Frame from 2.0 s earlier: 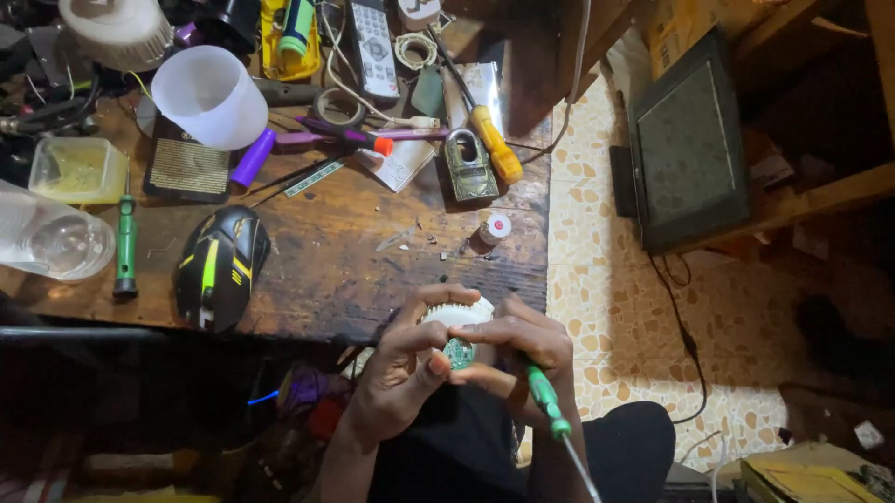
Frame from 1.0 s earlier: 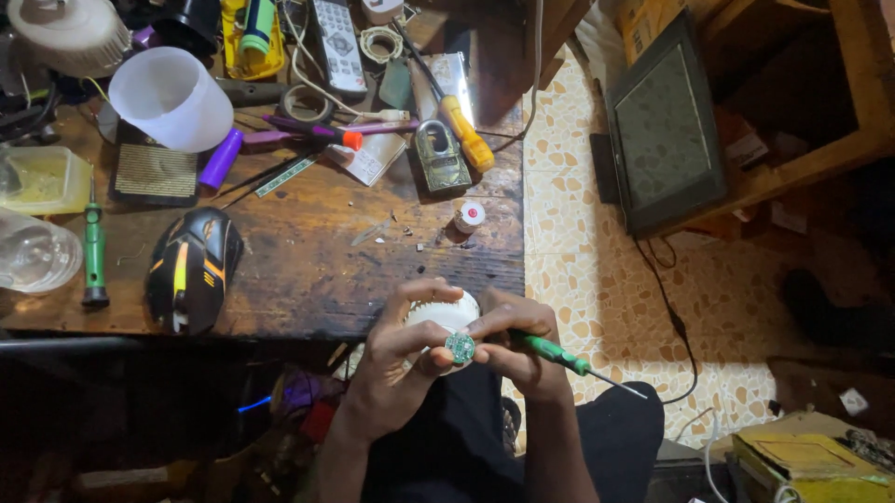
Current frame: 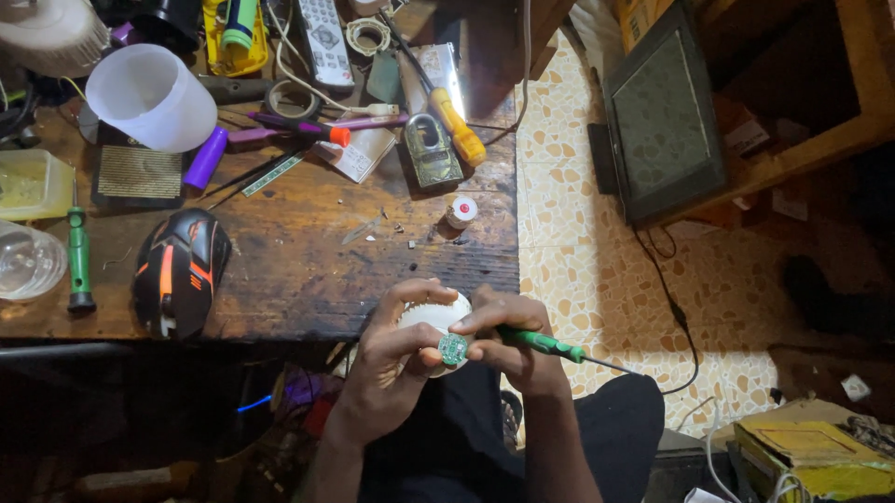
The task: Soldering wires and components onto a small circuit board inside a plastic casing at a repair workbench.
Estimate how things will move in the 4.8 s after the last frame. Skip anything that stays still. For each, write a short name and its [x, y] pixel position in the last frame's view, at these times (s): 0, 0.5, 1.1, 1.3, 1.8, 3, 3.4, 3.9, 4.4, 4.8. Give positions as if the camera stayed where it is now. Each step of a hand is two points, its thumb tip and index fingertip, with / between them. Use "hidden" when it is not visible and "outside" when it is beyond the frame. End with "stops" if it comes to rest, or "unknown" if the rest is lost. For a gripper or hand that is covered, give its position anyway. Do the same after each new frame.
white plastic bulb casing: [435, 324] [431, 330] [270, 342] [240, 345] [270, 351] [287, 338] [292, 342] [386, 341] [359, 297] [356, 303]
small round green circuit board: [453, 349] [433, 350] [255, 355] [222, 356] [254, 355] [270, 340] [246, 331] [392, 290] [364, 249] [363, 262]
green-handled screwdriver: [554, 347] [559, 340] [366, 196] [337, 203] [343, 188] stops
left hand: [431, 356]/[445, 356] [407, 360]/[421, 358] [221, 352]/[269, 384] [178, 355]/[237, 391] [216, 349]/[277, 367] [240, 342]/[278, 377] [194, 340]/[277, 347] [375, 294]/[391, 287] [351, 252]/[362, 267] [341, 264]/[366, 263]
right hand: [467, 350]/[455, 329] [473, 335]/[468, 303] [378, 214]/[381, 204] [361, 221]/[361, 201] [349, 315]/[346, 304] [356, 263]/[327, 231] [373, 290]/[337, 264] [432, 327]/[424, 291] [598, 372]/[617, 375] [593, 382]/[600, 398]

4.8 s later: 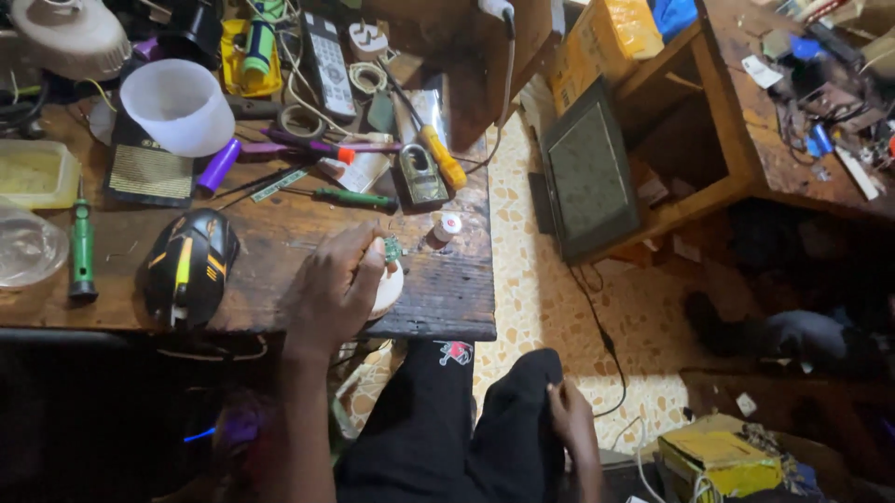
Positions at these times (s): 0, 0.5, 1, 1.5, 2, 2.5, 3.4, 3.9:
white plastic bulb casing: [383, 284] [388, 274] [395, 249] [415, 256] [420, 248] [422, 250] [439, 242] [435, 248]
small round green circuit board: [392, 249] [393, 247] [396, 242] [424, 255] [423, 251] [419, 254] [424, 239] [422, 249]
left hand: [377, 247]/[390, 252] [382, 236]/[396, 246] [384, 232]/[386, 252] [439, 260]/[423, 258] [439, 257]/[427, 255] [438, 257]/[430, 256] [421, 237]/[430, 251] [422, 250]/[424, 252]
right hand: [551, 387]/[557, 402] [451, 298]/[445, 286] [415, 240]/[409, 241] [442, 258]/[440, 266] [447, 258]/[441, 271] [448, 260]/[440, 270] [449, 239]/[448, 235] [429, 243]/[429, 234]

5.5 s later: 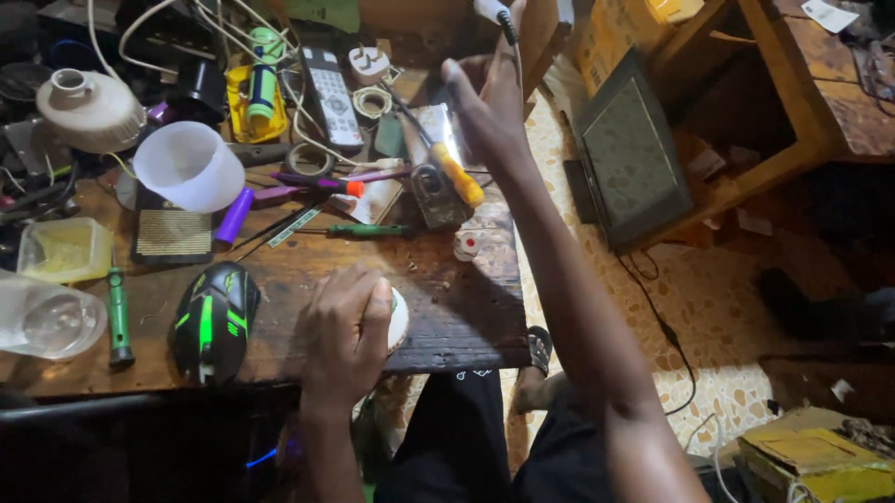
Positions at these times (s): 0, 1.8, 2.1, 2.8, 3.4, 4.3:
white-handled soldering iron: [491, 10] hidden hidden [514, 384] [378, 452] outside

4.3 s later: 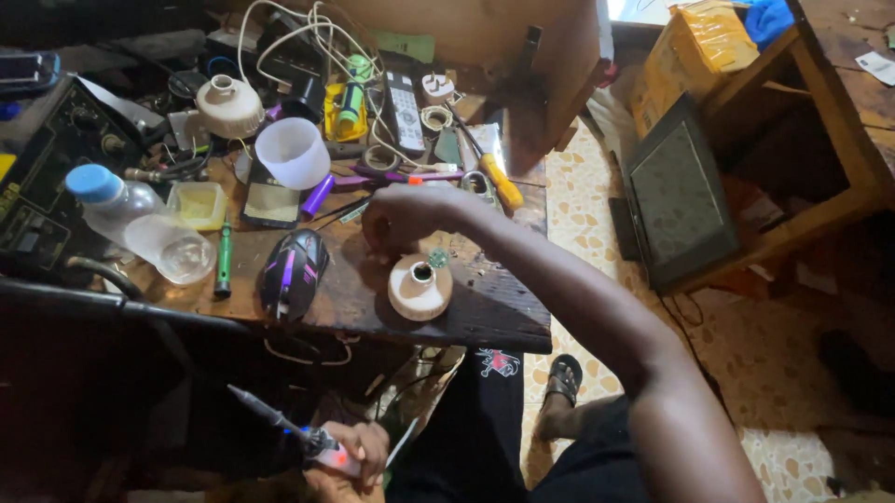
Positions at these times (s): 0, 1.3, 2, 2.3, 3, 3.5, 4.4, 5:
white-handled soldering iron: [313, 442] [321, 427] [349, 416] [421, 405] [448, 394] [446, 398] [444, 395] [443, 389]
left hand: [306, 477]/[357, 457] [322, 447]/[358, 441] [347, 441]/[385, 436] [416, 426]/[421, 442] [444, 414]/[448, 401] [446, 424]/[430, 404] [450, 409]/[437, 388] [434, 407]/[433, 399]
right hand: [393, 243]/[378, 252] [384, 254]/[395, 249] [392, 221]/[392, 226] [528, 268]/[519, 264] [530, 318]/[521, 321] [520, 310]/[522, 313] [525, 319]/[525, 321] [529, 314]/[528, 312]

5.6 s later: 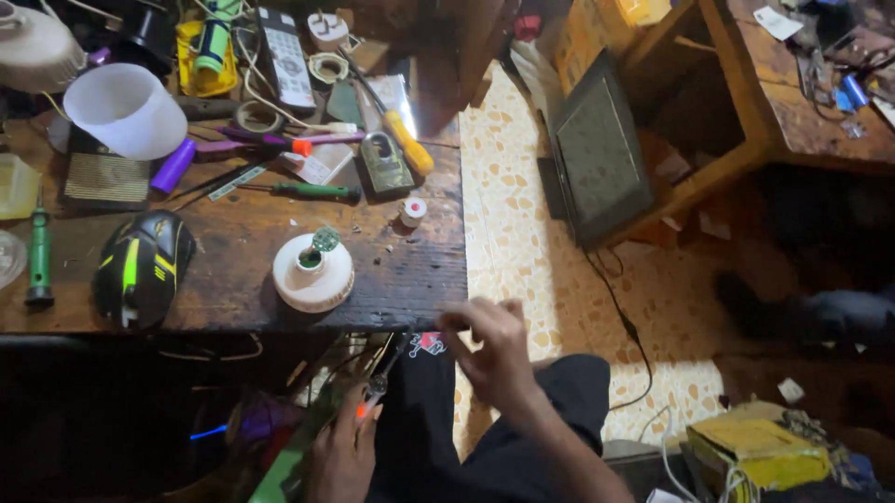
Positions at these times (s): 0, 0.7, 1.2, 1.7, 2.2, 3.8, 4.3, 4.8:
white-handled soldering iron: [373, 388] [375, 388] [376, 387] [374, 387] [375, 386] [415, 320] [479, 304] [535, 310]
small metal blade: hidden [432, 319] [437, 314] [428, 321] [424, 319] [408, 287] [415, 300] [415, 300]
left hand: [376, 411]/[366, 386] [378, 413]/[361, 404] [379, 412]/[362, 412] [379, 406]/[365, 396] [379, 409]/[362, 417] [417, 349]/[431, 354] [500, 335]/[521, 323] [565, 356]/[573, 336]
right hand: [441, 327]/[438, 321] [443, 316]/[447, 321] [451, 312]/[457, 320] [441, 321]/[447, 327] [436, 330]/[440, 333] [421, 304]/[426, 301] unknown

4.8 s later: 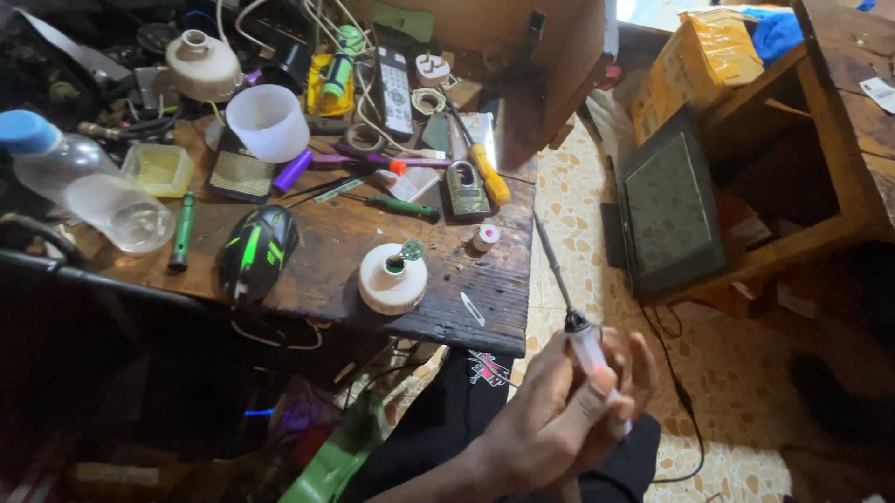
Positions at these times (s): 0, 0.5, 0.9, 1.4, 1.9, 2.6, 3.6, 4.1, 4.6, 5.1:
small round green circuit board: [411, 250] [411, 250] [411, 250] [411, 250] [411, 250] [411, 250] [411, 250] [411, 250] [404, 264] [396, 269]
white-handled soldering iron: [580, 333] [533, 314] [533, 324] [536, 334] [556, 337] [555, 337] [479, 364] [521, 279] [522, 304] [535, 287]
left hand: [604, 379]/[614, 365] [253, 289]/[263, 276] [178, 254]/[193, 246] [171, 255]/[186, 236] [174, 254]/[189, 238] [252, 272]/[250, 260] [439, 387]/[444, 395] [383, 284]/[387, 282] [394, 268]/[393, 269] [380, 274]/[380, 279]

